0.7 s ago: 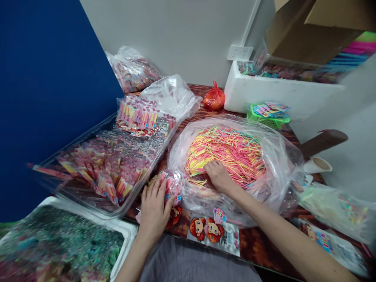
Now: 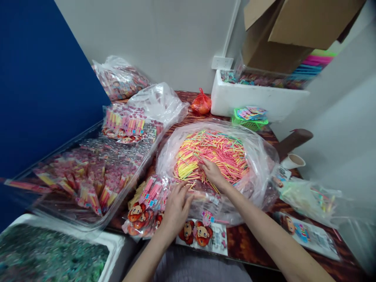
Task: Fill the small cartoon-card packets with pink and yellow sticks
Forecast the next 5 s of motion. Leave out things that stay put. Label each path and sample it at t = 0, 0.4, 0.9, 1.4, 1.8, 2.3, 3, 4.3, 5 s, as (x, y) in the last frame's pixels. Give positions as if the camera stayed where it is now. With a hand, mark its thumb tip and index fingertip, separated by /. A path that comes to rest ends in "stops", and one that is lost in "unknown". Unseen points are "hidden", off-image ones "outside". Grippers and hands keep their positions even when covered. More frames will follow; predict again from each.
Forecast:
clear cartoon-card packet: (208, 218) (208, 218) (208, 218) (208, 218) (205, 222) (201, 212) (191, 212) stops
left hand: (191, 195)/(193, 186) (191, 185)/(188, 173) (210, 181)/(209, 163) (214, 196)/(213, 177) (204, 214)/(204, 199) (198, 202)/(199, 205) (191, 195)/(189, 204) (186, 196)/(189, 192) (191, 199)/(195, 198)
right hand: (199, 164)/(199, 168) (201, 157)/(201, 162) (207, 181)/(205, 182) (210, 182)/(206, 180) (209, 177)/(205, 174) (217, 173)/(213, 174) (211, 191)/(205, 191) (206, 195)/(201, 196) (213, 179)/(210, 177)

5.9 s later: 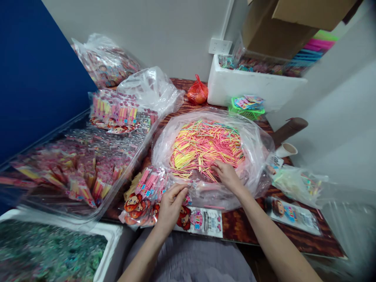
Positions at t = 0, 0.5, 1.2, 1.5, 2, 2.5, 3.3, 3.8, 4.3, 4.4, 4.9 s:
stack of filled cartoon packets: (143, 197) (143, 197) (143, 197) (143, 197) (143, 197) (143, 197) (150, 201) (146, 207) (149, 193) (152, 200) (157, 189)
clear cartoon-card packet: (187, 200) (187, 201) (179, 206) (175, 211) (157, 198) (157, 192) (155, 200) (155, 207) hidden hidden hidden
small bunch of pink sticks: (213, 169) (198, 173) (180, 199) (177, 203) hidden hidden hidden hidden hidden hidden hidden
left hand: (187, 190)/(191, 189) (187, 192)/(190, 190) (180, 196)/(184, 192) (175, 199)/(178, 195) (141, 188)/(142, 175) (154, 191)/(144, 175) (144, 192)/(145, 177) (144, 203)/(147, 183) (149, 207)/(143, 181) (152, 205)/(150, 183) (159, 199)/(155, 180)
right hand: (212, 166)/(214, 171) (205, 159)/(199, 162) (186, 189)/(181, 184) (178, 196)/(175, 199) (164, 180)/(168, 188) (166, 196)/(170, 183) (147, 196)/(154, 184) (148, 204)/(156, 187) (145, 209)/(153, 179) (149, 205)/(154, 184) (157, 197)/(167, 169)

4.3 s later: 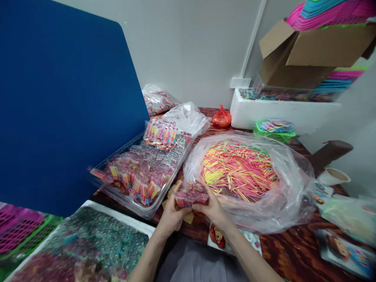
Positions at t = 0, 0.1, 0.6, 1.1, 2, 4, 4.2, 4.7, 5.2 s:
stack of filled cartoon packets: (192, 197) (192, 204) (196, 196) (194, 195) (193, 196) (179, 134) stops
left hand: (192, 209)/(185, 187) (194, 209)/(190, 191) (198, 205)/(194, 189) (198, 203)/(197, 192) (198, 203)/(196, 193) (179, 138)/(172, 128) (175, 138)/(168, 128) (176, 146)/(177, 129) (176, 143)/(175, 127)
right hand: (192, 207)/(196, 185) (192, 207)/(194, 191) (197, 202)/(205, 179) (202, 200)/(199, 193) (198, 195)/(195, 186) (182, 135)/(182, 132) (188, 135)/(188, 127) (185, 141)/(185, 142) (182, 143)/(185, 140)

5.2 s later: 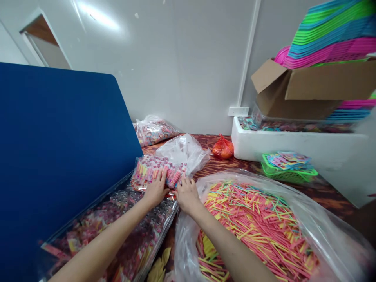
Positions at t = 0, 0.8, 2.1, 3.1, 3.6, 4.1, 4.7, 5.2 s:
small bunch of yellow sticks: hidden hidden hidden hidden hidden hidden (249, 263) outside
yellow and pink rag: (160, 268) (160, 268) outside outside outside outside outside outside
left hand: (167, 188)/(167, 168) (168, 188)/(167, 173) outside outside outside outside outside outside
right hand: (173, 191)/(178, 184) (185, 171)/(184, 173) outside outside outside outside (244, 269)/(240, 262) outside

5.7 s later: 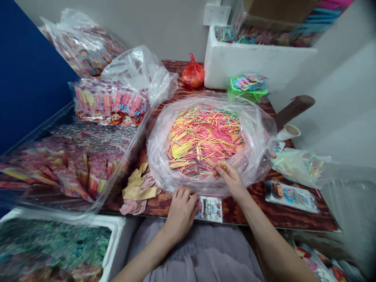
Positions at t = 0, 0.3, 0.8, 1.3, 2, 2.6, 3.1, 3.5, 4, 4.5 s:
small bunch of yellow sticks: (220, 166) (222, 179) (213, 189) (213, 181) (210, 186) (214, 182) (216, 183) (214, 178) (202, 164) (204, 167)
left hand: (197, 205)/(200, 197) (196, 204)/(202, 195) (196, 203)/(202, 200) (198, 203)/(201, 192) (198, 203)/(204, 202) (198, 199)/(200, 201) (198, 177)/(198, 178) (197, 182)/(198, 184) (191, 200)/(195, 192) (207, 209)/(205, 200)
right hand: (215, 169)/(213, 171) (221, 183)/(220, 189) (214, 191)/(215, 198) (219, 185)/(212, 182) (212, 189)/(211, 193) (215, 186)/(215, 190) (215, 186)/(213, 190) (212, 180)/(211, 185) (198, 165)/(198, 164) (200, 170)/(197, 171)

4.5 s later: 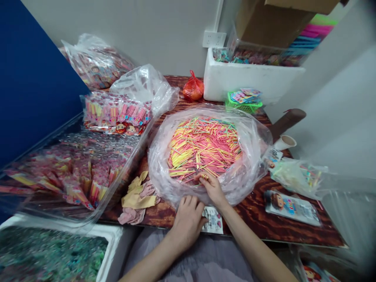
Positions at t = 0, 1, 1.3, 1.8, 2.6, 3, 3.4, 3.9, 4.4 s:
thin stack of empty cartoon packets: (207, 219) (198, 207) (198, 208) (191, 192) (187, 202) (187, 202) (187, 202) (192, 198) (193, 198)
small bunch of yellow sticks: (204, 176) hidden hidden (213, 167) (214, 175) (217, 176) stops
yellow and pink rag: (137, 199) (137, 199) (137, 199) (137, 199) (143, 190) (143, 191) (141, 193) (136, 197) (136, 197)
left hand: (207, 220)/(205, 210) (194, 206)/(196, 204) (195, 207)/(196, 202) (191, 193)/(192, 191) (149, 197)/(145, 185) (147, 197)/(146, 198) (147, 197)/(146, 188) (190, 185)/(189, 187) (189, 184)/(192, 179)
right hand: (200, 178)/(197, 180) (212, 188)/(208, 188) (213, 185)/(207, 184) (210, 170)/(214, 174) (209, 175)/(207, 174) (210, 176)/(207, 175) (211, 177)/(207, 177) stops

